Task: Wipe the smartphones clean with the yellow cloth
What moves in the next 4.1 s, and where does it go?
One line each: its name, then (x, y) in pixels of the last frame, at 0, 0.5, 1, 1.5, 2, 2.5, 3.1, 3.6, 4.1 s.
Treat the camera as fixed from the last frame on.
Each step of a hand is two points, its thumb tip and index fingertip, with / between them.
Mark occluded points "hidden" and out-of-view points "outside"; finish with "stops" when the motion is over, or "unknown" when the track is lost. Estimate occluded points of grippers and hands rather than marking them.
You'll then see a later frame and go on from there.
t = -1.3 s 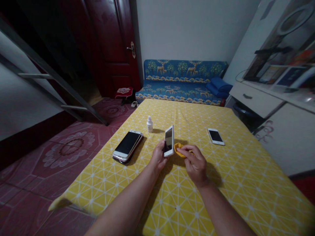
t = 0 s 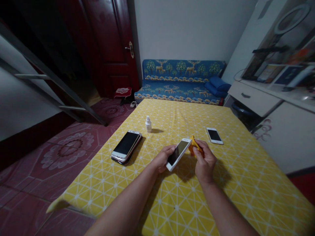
large white smartphone: (179, 153) (179, 157) (179, 155) (178, 153) (174, 147) (174, 144) (172, 142) (170, 142) (169, 141)
yellow cloth: (195, 146) (194, 149) (192, 146) (192, 144) (182, 148) (185, 147) (183, 146) (182, 147) (176, 154)
left hand: (179, 148)/(181, 150) (181, 151)/(179, 157) unknown
right hand: (195, 148)/(193, 142) (192, 148)/(190, 142) (191, 148)/(189, 142) (194, 147)/(192, 139) (186, 151)/(180, 145) (190, 151)/(182, 144) (188, 151)/(182, 142) (184, 153)/(176, 147) (178, 157)/(167, 155)

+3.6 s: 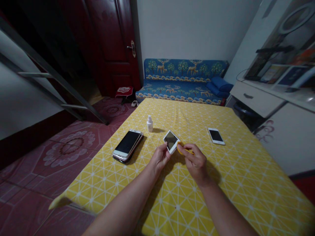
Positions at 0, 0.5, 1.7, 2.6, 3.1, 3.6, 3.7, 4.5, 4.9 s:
large white smartphone: (171, 142) (170, 140) (167, 138) (172, 141) (173, 139) (174, 141) (176, 143) (180, 148) (182, 150)
yellow cloth: (183, 147) (177, 154) (177, 151) (185, 147) (178, 150) (178, 149) (180, 147) (182, 146) (186, 142)
left hand: (169, 143)/(170, 141) (168, 142)/(169, 142) (167, 138)/(163, 137) (173, 141)/(169, 138) (174, 142)/(171, 137) (174, 143)/(173, 138) (175, 143)/(175, 139) (177, 143)/(180, 143) (179, 145)/(182, 143)
right hand: (186, 153)/(177, 147) (179, 157)/(168, 155) (184, 154)/(173, 150) (191, 151)/(181, 145) (184, 153)/(174, 151) (184, 152)/(174, 148) (187, 151)/(177, 146) (188, 151)/(178, 144) (191, 149)/(183, 140)

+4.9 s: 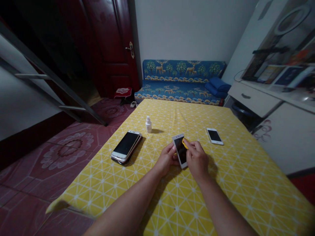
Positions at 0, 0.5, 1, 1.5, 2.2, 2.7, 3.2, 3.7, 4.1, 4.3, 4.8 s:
large white smartphone: (181, 151) (183, 153) (182, 150) (175, 145) (176, 143) (175, 144) (174, 143) (179, 154) (180, 156) (179, 155) (182, 159)
yellow cloth: (185, 143) (185, 142) (194, 146) (189, 150) (186, 151) (182, 153) (172, 154) (183, 145) (186, 143) (181, 149) (191, 144)
left hand: (178, 146)/(181, 143) (180, 147)/(184, 144) (177, 144)/(180, 142) (170, 140)/(173, 138) (177, 146)/(178, 143) (177, 145)/(178, 143) (171, 142)/(178, 143) (177, 146)/(183, 150) (179, 148)/(186, 151) (178, 148)/(183, 151) (183, 156)/(189, 149)
right hand: (190, 149)/(182, 140) (190, 146)/(182, 138) (194, 146)/(190, 139) (182, 149)/(182, 147) (183, 150)/(181, 144) (179, 152)/(176, 145) (179, 158)/(168, 152) (189, 149)/(179, 142) (193, 148)/(184, 140) (188, 153)/(178, 147) (196, 148)/(188, 138)

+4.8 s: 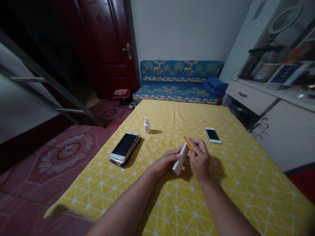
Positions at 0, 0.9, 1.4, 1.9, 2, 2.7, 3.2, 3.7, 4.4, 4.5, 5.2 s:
large white smartphone: (181, 159) (176, 150) (169, 141) (165, 141) (165, 141) (166, 141) (166, 141) (166, 141) (173, 147) stops
yellow cloth: (189, 144) (182, 145) (173, 152) (180, 148) (181, 147) (181, 148) (179, 149) (185, 147) (180, 148) (183, 145) (182, 147)
left hand: (181, 156)/(187, 149) (171, 146)/(178, 144) (166, 142)/(170, 139) (162, 140)/(168, 135) (161, 140)/(167, 135) (161, 140)/(169, 136) (162, 140)/(168, 136) (161, 141)/(169, 136) (171, 146)/(175, 142) (173, 148)/(177, 143) (172, 148)/(175, 140)
right hand: (194, 147)/(186, 137) (189, 149)/(179, 142) (179, 154)/(167, 150) (185, 152)/(172, 149) (185, 152)/(172, 149) (185, 152)/(172, 150) (182, 153)/(170, 150) (191, 150)/(180, 146) (187, 152)/(177, 147) (191, 150)/(181, 143) (188, 150)/(176, 147)

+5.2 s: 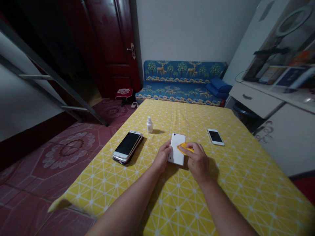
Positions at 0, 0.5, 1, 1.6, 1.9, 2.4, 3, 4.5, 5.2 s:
large white smartphone: (177, 149) (173, 147) (181, 157) (172, 144) (179, 152) (182, 158) (172, 143) (178, 141) (182, 142)
yellow cloth: (185, 148) (178, 152) (189, 145) (176, 155) (183, 147) (185, 145) (176, 154) (190, 152) (190, 152)
left hand: (175, 149)/(177, 140) (171, 147)/(173, 139) (179, 154)/(184, 148) (171, 146)/(172, 138) (177, 151)/(180, 143) (177, 145)/(186, 149) (171, 142)/(171, 135) (177, 147)/(172, 133) (176, 145)/(175, 136)
right hand: (190, 151)/(178, 147) (183, 154)/(172, 153) (193, 148)/(183, 144) (180, 157)/(169, 157) (188, 150)/(177, 146) (190, 150)/(178, 145) (181, 156)/(169, 157) (182, 152)/(178, 140) (187, 147)/(187, 140)

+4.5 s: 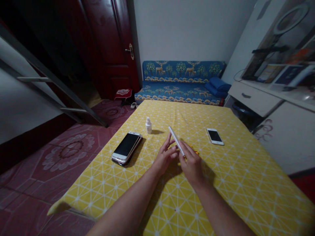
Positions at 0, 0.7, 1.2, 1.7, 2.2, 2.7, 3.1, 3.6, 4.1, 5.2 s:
large white smartphone: (177, 142) (181, 142) (234, 135) (230, 136) (226, 137) stops
left hand: (176, 148)/(171, 133) (174, 145)/(174, 136) (175, 146)/(177, 139) (176, 146)/(179, 140) (177, 146)/(179, 141) (175, 147)/(176, 141) (178, 153)/(179, 147) outside (144, 227)/(143, 213) (141, 206)/(141, 198)
right hand: (181, 152)/(177, 141) (186, 147)/(187, 140) (236, 139)/(234, 136) unknown

